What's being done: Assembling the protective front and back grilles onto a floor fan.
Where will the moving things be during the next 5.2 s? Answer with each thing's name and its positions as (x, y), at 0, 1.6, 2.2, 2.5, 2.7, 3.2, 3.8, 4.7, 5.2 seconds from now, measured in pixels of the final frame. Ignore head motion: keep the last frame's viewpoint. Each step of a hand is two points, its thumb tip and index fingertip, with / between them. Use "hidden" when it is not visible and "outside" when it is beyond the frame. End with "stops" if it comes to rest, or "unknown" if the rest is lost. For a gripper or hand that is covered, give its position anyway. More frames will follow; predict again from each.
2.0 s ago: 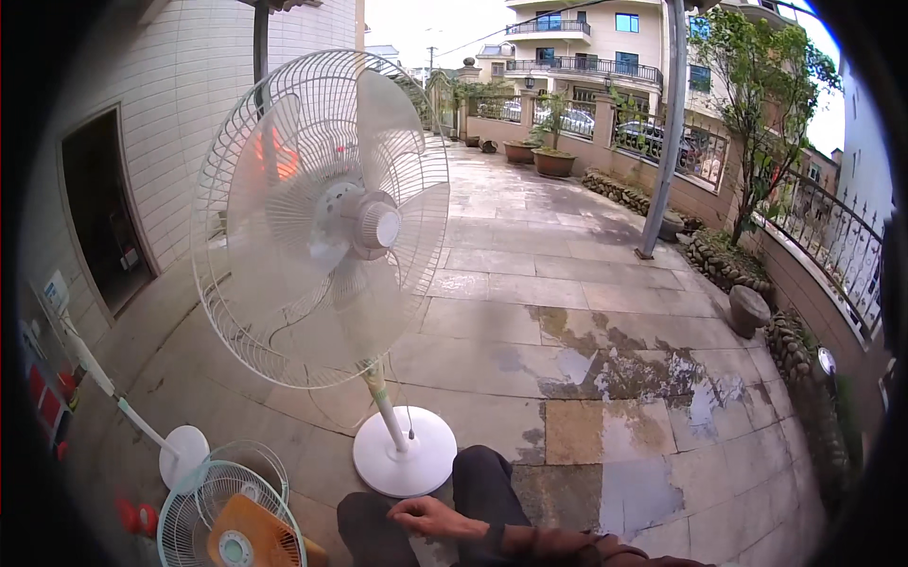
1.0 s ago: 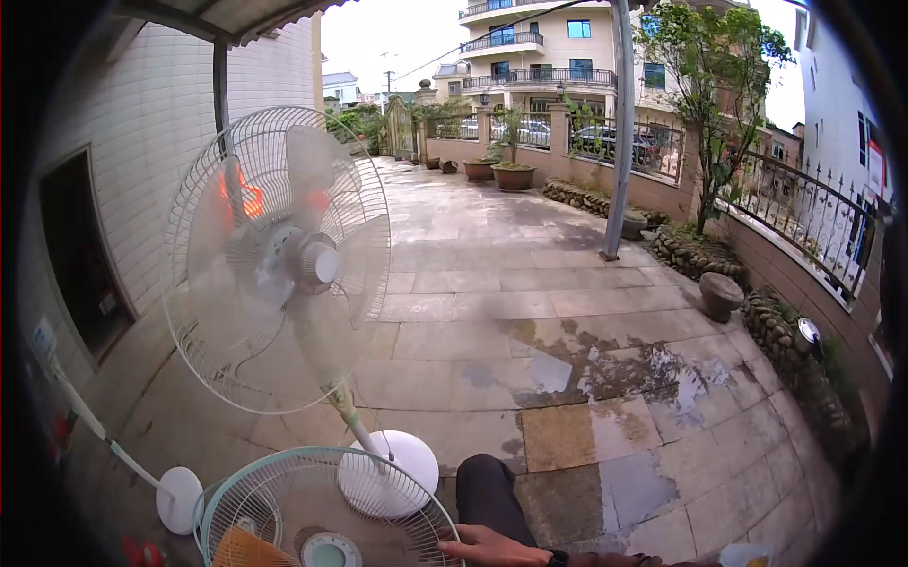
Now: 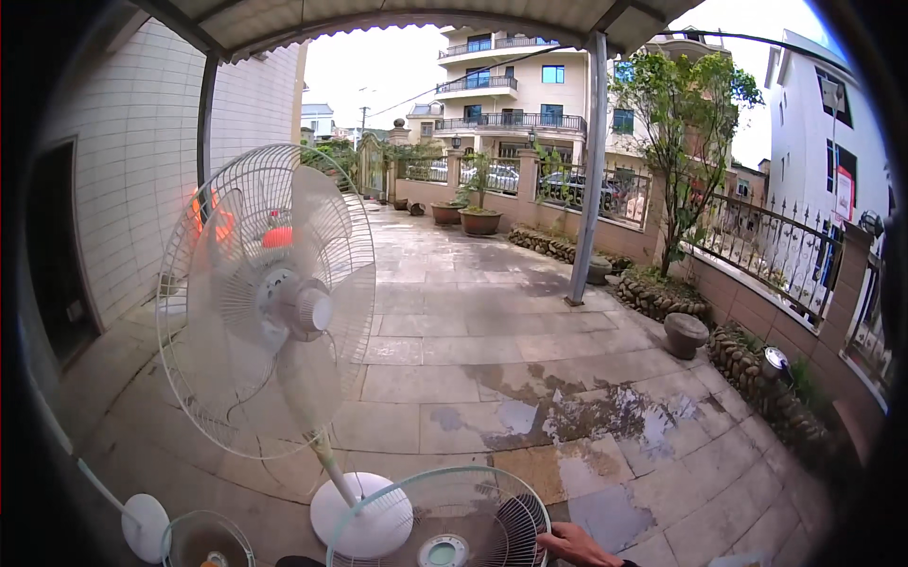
round wire fan grille with mint-green rim: (443, 551) (455, 537) (454, 537) (452, 534) (452, 530) (462, 495) (446, 476) (438, 480) (429, 485)
left hand: outside outside outside outside outside outside outside outside/(315, 565) outside/(314, 562)
right hand: (539, 534)/(533, 539) (538, 528)/(537, 532) (536, 527)/(532, 529) (531, 525)/(531, 528) (530, 519)/(529, 521) (529, 486)/(528, 491) (504, 472)/(502, 479) (480, 485)/(479, 490) (458, 494)/(457, 498)

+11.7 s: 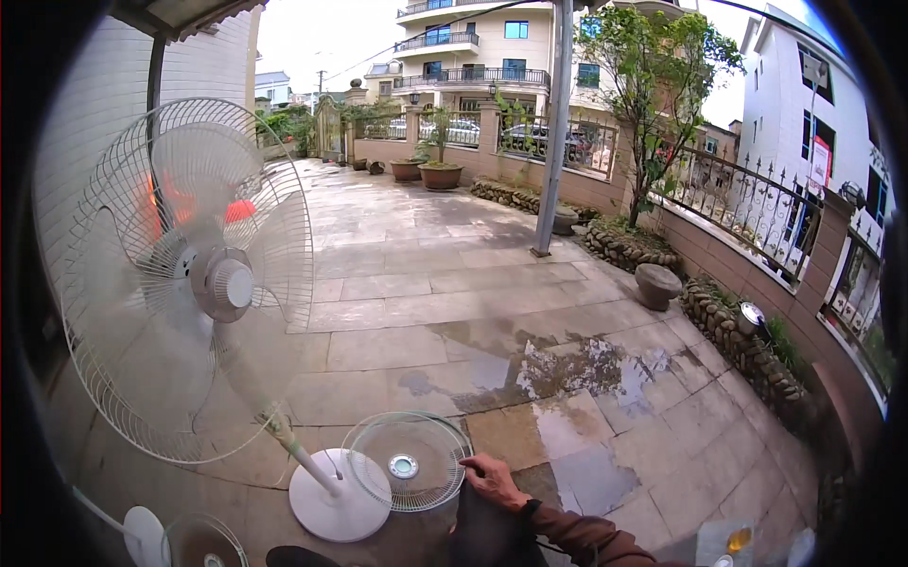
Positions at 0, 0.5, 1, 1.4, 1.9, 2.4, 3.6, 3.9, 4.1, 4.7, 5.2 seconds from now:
right hand: (468, 469)/(463, 461) (464, 469)/(458, 461) (464, 468)/(458, 459) (467, 468)/(461, 461) (468, 469)/(464, 460) (466, 468)/(460, 460) (465, 468)/(460, 459) (467, 470)/(462, 461) (469, 471)/(463, 463) (480, 455)/(472, 449) (478, 453)/(471, 446)

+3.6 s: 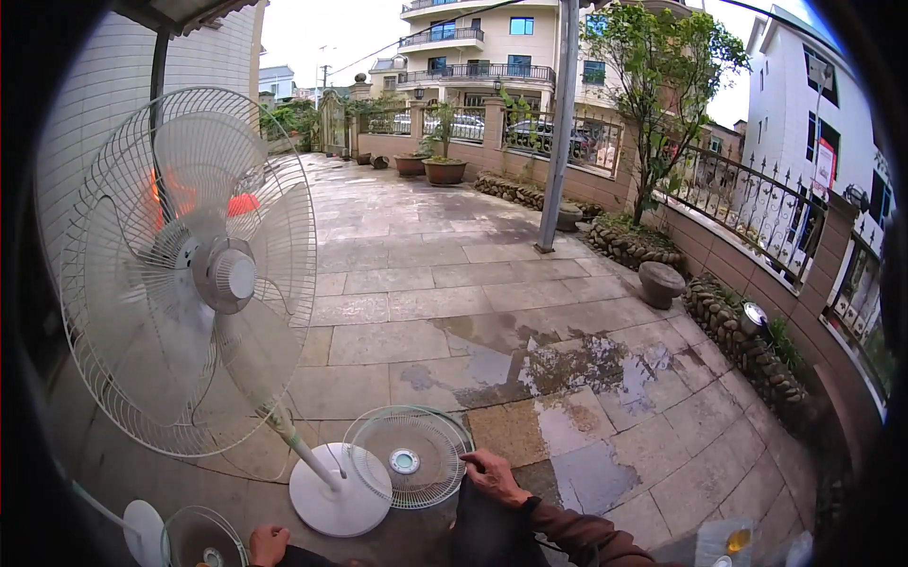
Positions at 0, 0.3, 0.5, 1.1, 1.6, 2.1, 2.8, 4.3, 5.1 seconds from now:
left hand: (283, 532)/(282, 534) (284, 534)/(282, 535) (289, 541)/(285, 539) (280, 530)/(278, 531) (280, 526)/(280, 529) (281, 531)/(280, 532) (283, 534)/(281, 535) (299, 550)/(295, 549) (301, 551)/(296, 549)
right hand: (467, 465)/(462, 455) (470, 467)/(465, 458) (471, 468)/(466, 460) (482, 452)/(475, 446) (481, 449)/(474, 442) (478, 457)/(472, 453) (476, 461)/(471, 455) (467, 466)/(462, 458) (466, 467)/(461, 458)

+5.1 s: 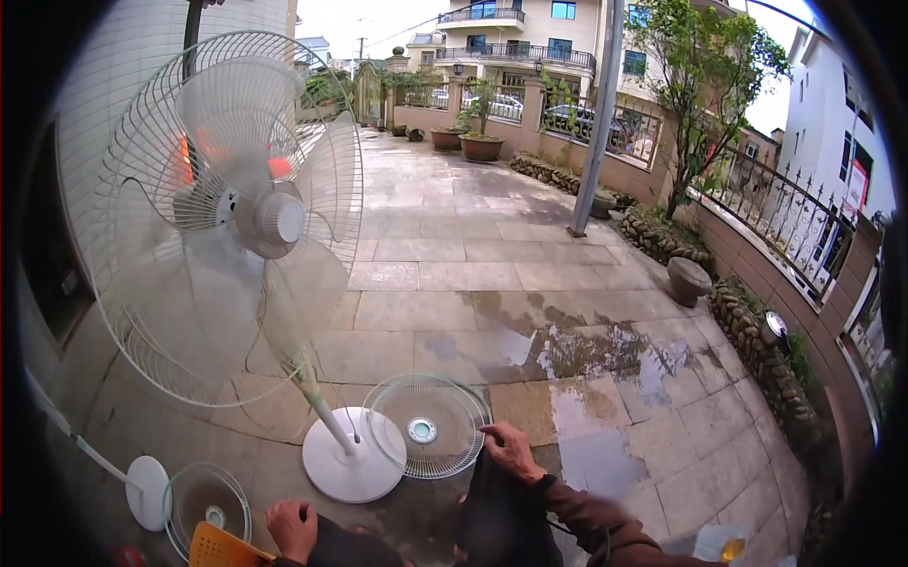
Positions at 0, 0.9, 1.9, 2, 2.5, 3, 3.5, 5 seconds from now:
right hand: (488, 437)/(484, 428) (489, 437)/(484, 428) (486, 437)/(483, 428) (486, 437)/(483, 429) (484, 436)/(482, 428) (479, 438)/(475, 430) (499, 425)/(494, 421) (497, 431)/(501, 421)

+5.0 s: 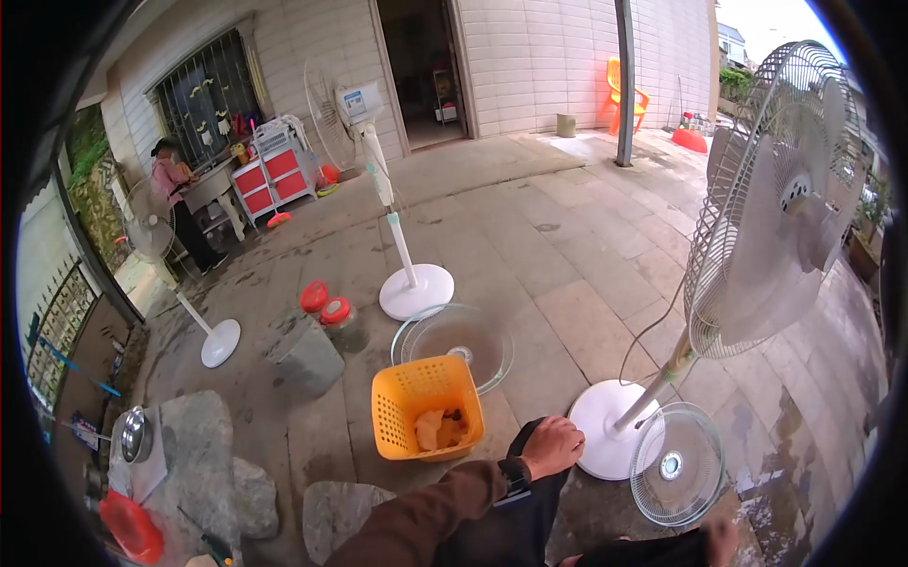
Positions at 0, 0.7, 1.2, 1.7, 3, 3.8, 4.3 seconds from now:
right hand: (711, 525)/(719, 521) (714, 523)/(714, 529) (712, 518)/(712, 525) (712, 522)/(714, 525) (706, 516)/(705, 519) (711, 514)/(713, 514) (708, 513)/(712, 495)

